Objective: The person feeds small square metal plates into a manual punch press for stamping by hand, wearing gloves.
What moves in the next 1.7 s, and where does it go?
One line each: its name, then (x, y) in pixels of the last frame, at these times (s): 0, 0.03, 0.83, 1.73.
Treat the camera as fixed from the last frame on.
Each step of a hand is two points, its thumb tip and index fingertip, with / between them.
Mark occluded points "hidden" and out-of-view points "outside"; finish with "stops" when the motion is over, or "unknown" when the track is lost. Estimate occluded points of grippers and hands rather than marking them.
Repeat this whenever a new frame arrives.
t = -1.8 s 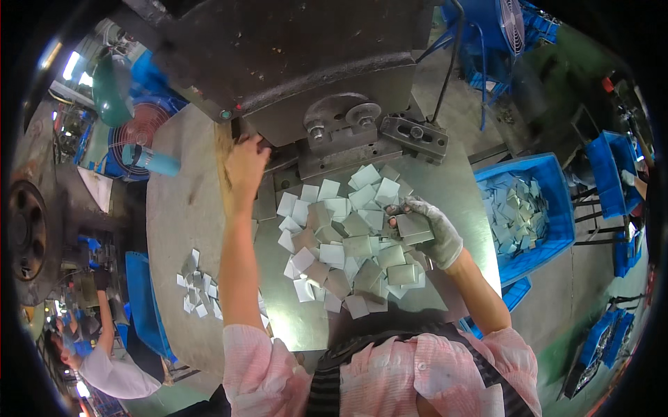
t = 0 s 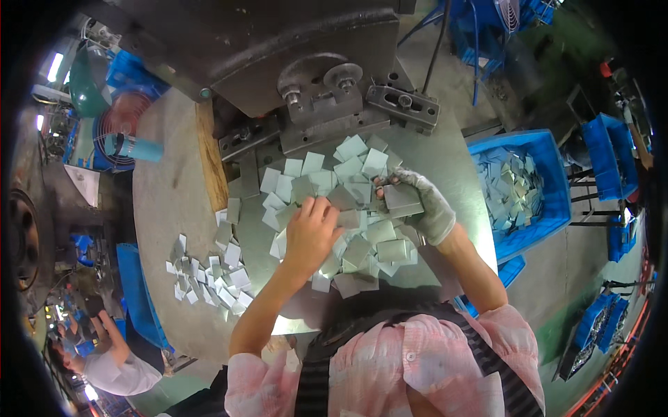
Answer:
stack of square metal plates: (403, 200) (401, 200) (390, 201) (341, 142)
left hand: (340, 231)/(334, 214) (339, 231)/(334, 215) (317, 107)/(321, 113) (312, 213)/(307, 205)
right hand: (401, 172)/(399, 177) (399, 172)/(398, 177) (388, 174)/(385, 179) (337, 114)/(333, 115)

